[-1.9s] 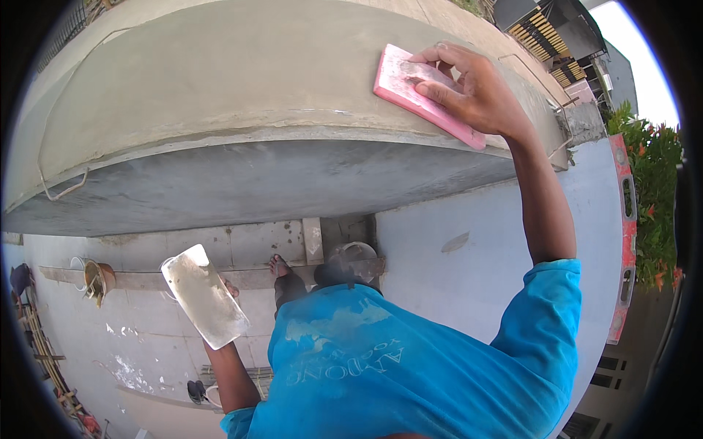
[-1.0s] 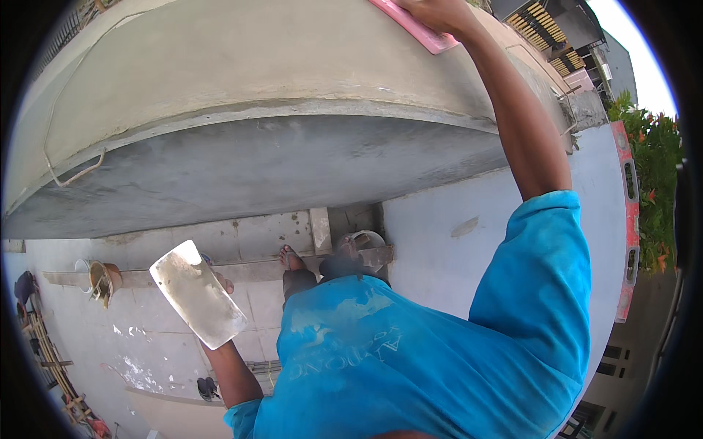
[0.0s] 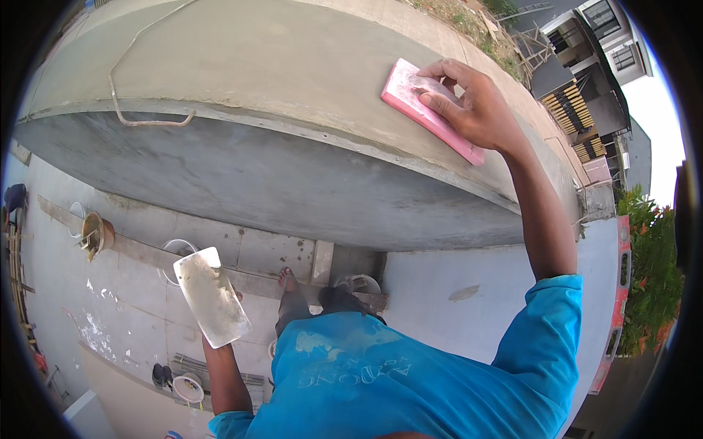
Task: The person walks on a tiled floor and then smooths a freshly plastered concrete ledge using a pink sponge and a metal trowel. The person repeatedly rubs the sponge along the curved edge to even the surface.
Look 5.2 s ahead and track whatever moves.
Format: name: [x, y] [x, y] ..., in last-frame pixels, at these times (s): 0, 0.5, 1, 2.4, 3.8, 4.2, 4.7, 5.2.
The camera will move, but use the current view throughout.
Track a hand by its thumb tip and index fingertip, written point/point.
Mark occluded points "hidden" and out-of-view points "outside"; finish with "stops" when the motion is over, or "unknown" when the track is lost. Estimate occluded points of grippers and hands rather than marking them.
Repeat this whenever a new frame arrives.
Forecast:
pink sponge float: [432, 110] [407, 44] [377, 97] [278, 31] [427, 64] [285, 77] [433, 167] [357, 255]
rectangular metal trowel: [211, 297] [213, 303] [217, 298] [217, 284] [201, 317] [209, 282] [215, 275] [277, 249]
left hand: [199, 277]/[206, 262] [193, 287]/[206, 265] [191, 290]/[204, 265] [190, 297]/[199, 264] [186, 330]/[194, 294] [184, 290]/[199, 255] [190, 295]/[199, 247] [245, 256]/[274, 219]
right hand: [413, 90]/[410, 72] [384, 21]/[391, 18] [361, 91]/[346, 70] [269, 14]/[256, 15] [409, 44]/[394, 27] [275, 61]/[253, 59] [453, 168]/[429, 126] [367, 252]/[337, 247]

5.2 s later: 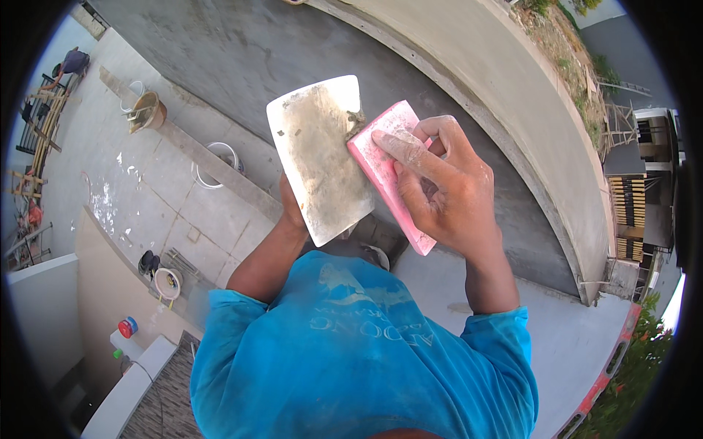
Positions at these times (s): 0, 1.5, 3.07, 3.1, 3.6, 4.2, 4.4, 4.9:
pink sponge float: [401, 170] [415, 6] [387, 6] [393, 15] [517, 102] [590, 224] [529, 125] [587, 184]
rectangular metal trowel: [323, 157] [244, 180] [233, 153] [232, 151] [222, 152] stops
left hand: [291, 149]/[333, 130] [215, 190]/[237, 169] [209, 140]/[229, 123] [209, 134]/[228, 118] [204, 127]/[220, 111] unknown
right hand: [410, 175]/[387, 152] outside outside outside [517, 82]/[509, 70] [593, 197]/[591, 189] [536, 110]/[529, 99] [587, 153]/[583, 143]

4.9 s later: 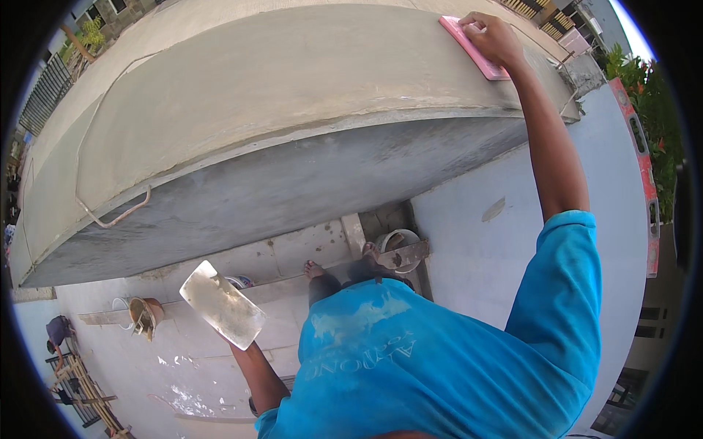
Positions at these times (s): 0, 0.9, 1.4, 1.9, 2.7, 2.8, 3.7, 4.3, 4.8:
pink sponge float: [475, 47] [247, 73] outside outside [272, 131] [275, 151] [319, 14] [364, 37] [325, 46]
rectangular metal trowel: [222, 305] [227, 297] [236, 314] [245, 296] [260, 240] [263, 232] [253, 279] [251, 289] [249, 282]
left hand: [200, 294]/[198, 275] [205, 293]/[204, 277] [214, 307]/[207, 292] [224, 297]/[218, 276] [226, 264]/[254, 215] [226, 255]/[256, 207] [222, 287]/[236, 256] [228, 289]/[227, 264] [230, 285]/[232, 258]
right hand: [450, 25]/[438, 20] [257, 36]/[246, 37] outside outside [297, 128]/[246, 123] [302, 158]/[253, 159] outside [345, 21]/[330, 17] [313, 20]/[296, 19]

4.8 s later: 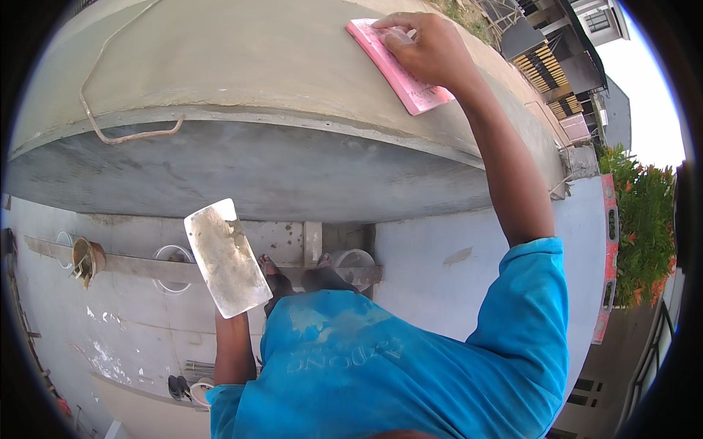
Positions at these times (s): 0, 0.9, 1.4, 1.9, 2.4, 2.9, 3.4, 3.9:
pink sponge float: [400, 66] [384, 26] [446, 62] [247, 82] [415, 77] [504, 146] [306, 69] [545, 215]
rectangular metal trowel: [226, 258] [227, 250] [214, 260] [192, 245] [184, 266] [186, 267] [226, 228] [259, 237]
left hand: [206, 255]/[215, 227] [199, 263]/[221, 223] [188, 259]/[195, 231] [176, 227]/[179, 204] [171, 247]/[170, 228] [176, 250]/[174, 232] [212, 217]/[220, 197] [237, 238]/[272, 212]
right hand: [403, 39]/[386, 30] [369, 5]/[357, 3] [438, 41]/[435, 33] [280, 48]/[265, 43] [390, 55]/[377, 45] [506, 144]/[494, 132] [300, 80]/[274, 73] [553, 207]/[556, 191]

